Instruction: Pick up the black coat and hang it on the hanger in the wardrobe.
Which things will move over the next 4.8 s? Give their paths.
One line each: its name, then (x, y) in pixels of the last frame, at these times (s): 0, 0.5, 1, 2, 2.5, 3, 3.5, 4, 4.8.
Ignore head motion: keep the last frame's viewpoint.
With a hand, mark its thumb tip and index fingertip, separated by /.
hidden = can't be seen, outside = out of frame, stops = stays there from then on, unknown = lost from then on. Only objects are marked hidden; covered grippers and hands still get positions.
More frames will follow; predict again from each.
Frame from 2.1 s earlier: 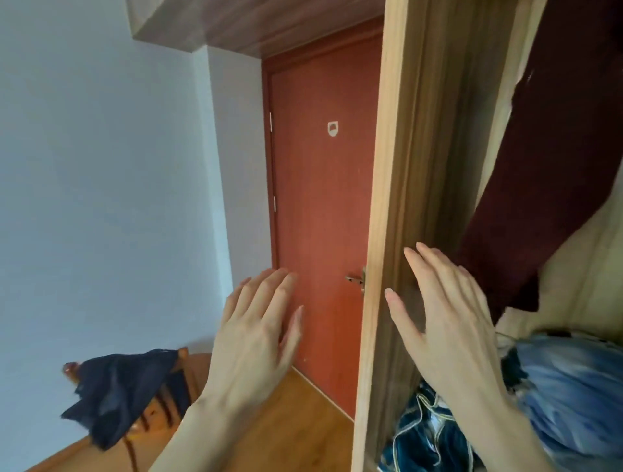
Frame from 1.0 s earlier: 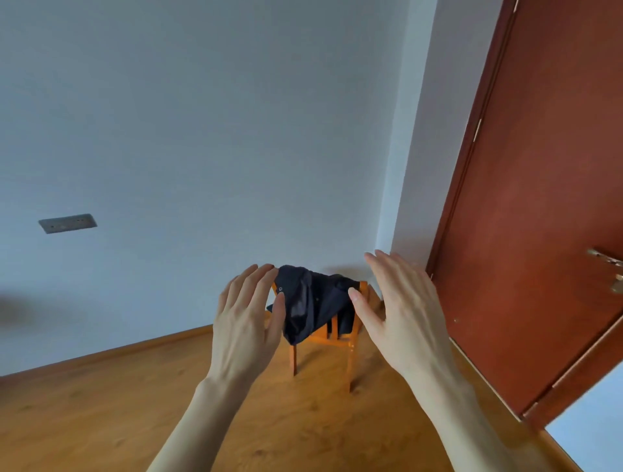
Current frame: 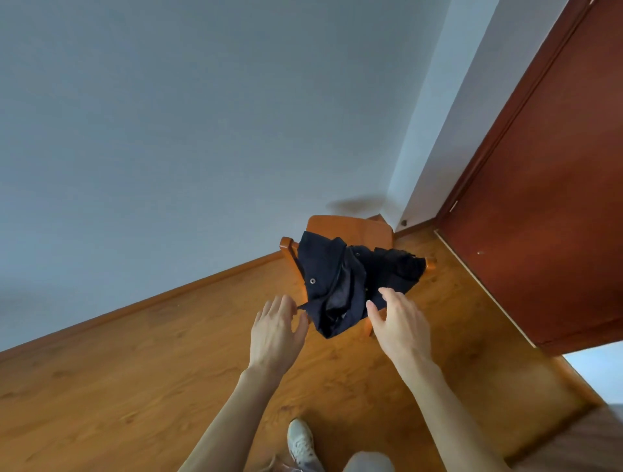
black coat: (349, 277) (350, 274) (338, 271) (161, 252) (107, 404) (135, 431) (128, 417) outside (11, 451)
left hand: (303, 312)/(294, 314) (330, 302)/(309, 299) (292, 272)/(295, 284) (21, 230)/(9, 260) outside outside outside outside outside
right hand: (369, 300)/(381, 285) (346, 306)/(373, 309) (365, 268)/(380, 268) (112, 143)/(109, 139) outside outside (72, 308)/(66, 274) (1, 250)/(4, 267) outside/(48, 213)

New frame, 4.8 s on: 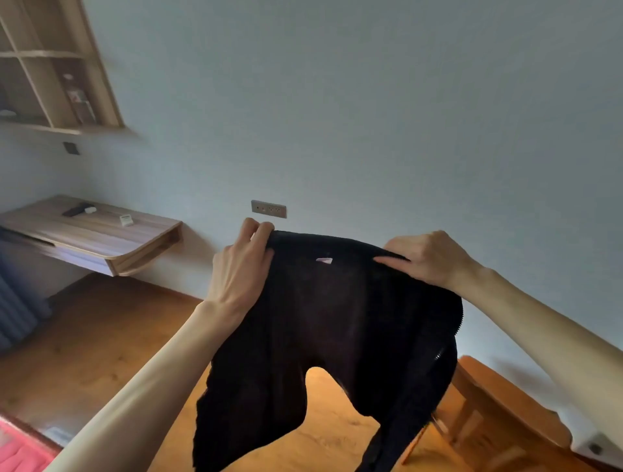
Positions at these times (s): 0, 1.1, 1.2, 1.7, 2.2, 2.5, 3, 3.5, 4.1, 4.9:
black coat: (326, 336) outside outside hidden hidden hidden hidden hidden hidden hidden
left hand: (263, 245)/(266, 230) outside outside unknown

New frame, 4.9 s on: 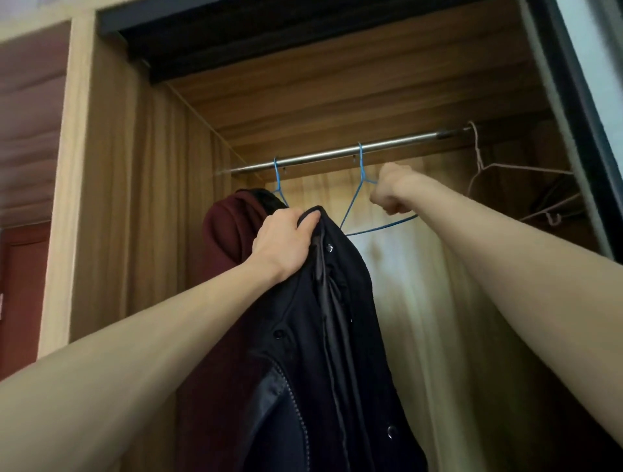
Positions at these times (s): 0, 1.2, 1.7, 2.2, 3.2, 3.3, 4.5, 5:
black coat: (326, 360) (276, 433) outside outside hidden hidden hidden hidden
blue wire hanger: (368, 204) (399, 321) outside outside outside outside outside outside
left hand: (317, 205)/(307, 237) (279, 274)/(275, 305) (188, 317)/(178, 358) (139, 434)/outside outside outside outside outside
right hand: (386, 194)/(386, 196) (385, 254)/(377, 282) (402, 412)/(411, 445) outside outside outside outside outside

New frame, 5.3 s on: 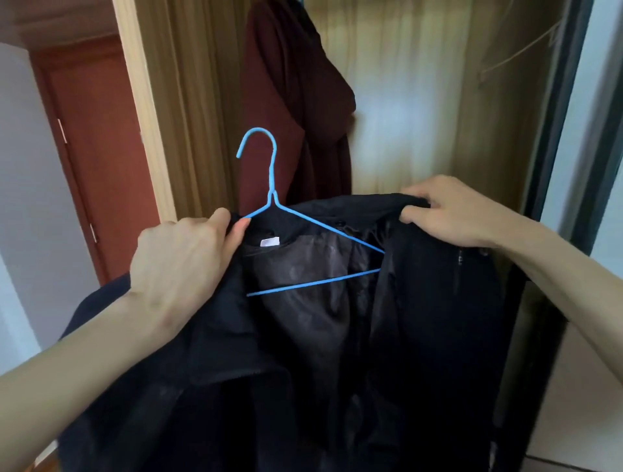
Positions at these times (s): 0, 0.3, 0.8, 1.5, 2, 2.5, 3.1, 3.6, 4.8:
black coat: (302, 355) (306, 353) (331, 344) (356, 357) (366, 346) (402, 299) (443, 266) (432, 185) (441, 115)
blue wire hanger: (282, 243) (310, 233) (353, 220) (362, 246) (380, 232) (415, 171) (385, 136) (371, 57) outside
left hand: (237, 219)/(204, 243) (262, 206)/(227, 237) (286, 217)/(263, 214) (340, 213)/(323, 228) (359, 198)/(318, 226) (388, 141)/(347, 173) (400, 121)/(390, 148) (388, 58)/(380, 42) (413, 5)/outside
right hand: (403, 215)/(402, 224) (388, 207)/(388, 217) (401, 209)/(407, 219) (413, 231)/(397, 211) (441, 206)/(444, 227) (472, 158)/(467, 171) (462, 102)/(480, 109) (425, 28)/(451, 27) outside

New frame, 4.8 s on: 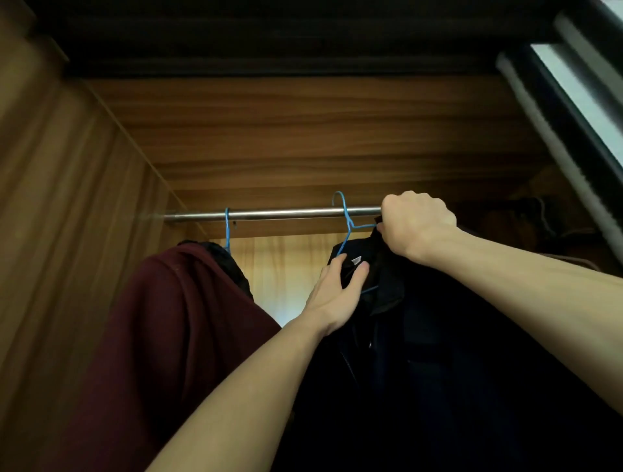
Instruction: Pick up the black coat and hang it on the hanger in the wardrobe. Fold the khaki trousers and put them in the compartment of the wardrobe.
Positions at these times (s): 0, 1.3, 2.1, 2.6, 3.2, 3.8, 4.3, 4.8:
black coat: (409, 370) outside outside hidden hidden hidden hidden hidden
blue wire hanger: (354, 251) (309, 297) hidden hidden hidden hidden hidden hidden
left hand: (366, 258)/(346, 249) outside unknown
right hand: (387, 224)/(391, 215) outside/(503, 455) unknown

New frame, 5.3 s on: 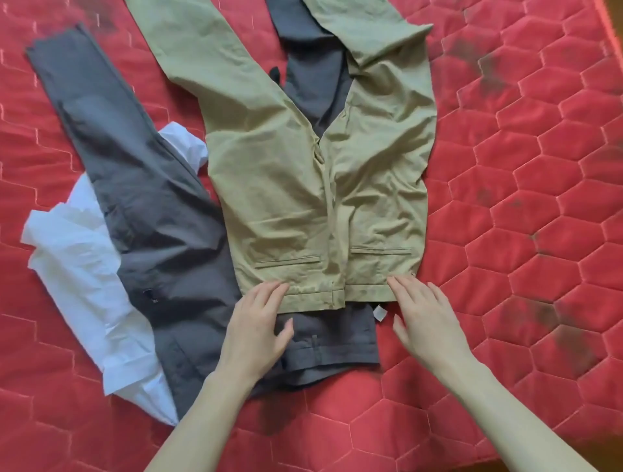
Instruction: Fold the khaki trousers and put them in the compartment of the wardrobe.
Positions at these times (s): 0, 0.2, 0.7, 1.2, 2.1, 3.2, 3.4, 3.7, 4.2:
khaki trousers: (321, 161) (321, 163) (322, 159) (327, 90) hidden hidden hidden hidden hidden
left hand: (289, 324)/(287, 289) (271, 324)/(285, 292) (239, 303)/(256, 280) (116, 273)/(93, 240) unknown
right hand: (402, 321)/(393, 282) (398, 313)/(390, 280) (428, 273)/(416, 266) outside unknown

